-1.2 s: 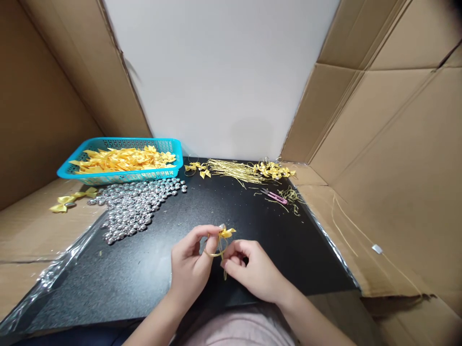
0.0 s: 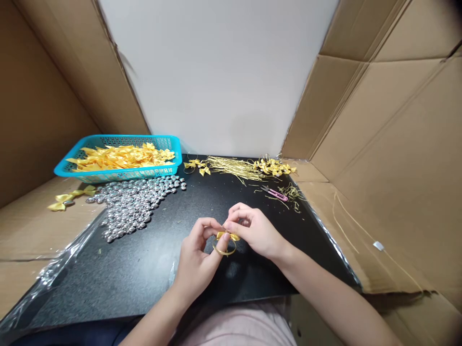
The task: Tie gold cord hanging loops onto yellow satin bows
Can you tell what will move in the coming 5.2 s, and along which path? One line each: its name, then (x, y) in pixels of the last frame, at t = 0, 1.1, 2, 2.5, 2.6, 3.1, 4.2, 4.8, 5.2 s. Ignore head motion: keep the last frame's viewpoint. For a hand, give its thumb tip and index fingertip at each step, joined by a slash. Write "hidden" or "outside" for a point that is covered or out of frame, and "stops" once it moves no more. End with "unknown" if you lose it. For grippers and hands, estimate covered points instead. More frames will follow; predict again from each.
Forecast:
yellow satin bow with silver bell: (227, 236) (230, 235) (230, 233) (232, 231) (232, 231) (231, 232) (238, 240) (236, 238) (231, 232)
gold cord: (225, 252) (226, 253) (227, 252) (228, 253) (228, 249) (227, 242) (237, 225) (238, 218) (250, 213)
left hand: (227, 235)/(219, 232) (228, 233)/(219, 230) (228, 233)/(218, 230) (227, 234)/(219, 232) (227, 233)/(219, 231) (224, 231)/(222, 234) (230, 241)/(224, 242) (233, 236)/(224, 237) (230, 231)/(220, 231)
right hand: (223, 226)/(225, 232) (222, 223)/(228, 230) (223, 225)/(226, 229) (230, 213)/(232, 216) (229, 214)/(232, 217) (228, 216)/(230, 219) (241, 178)/(247, 182) (252, 170)/(256, 170) (272, 166)/(279, 172)

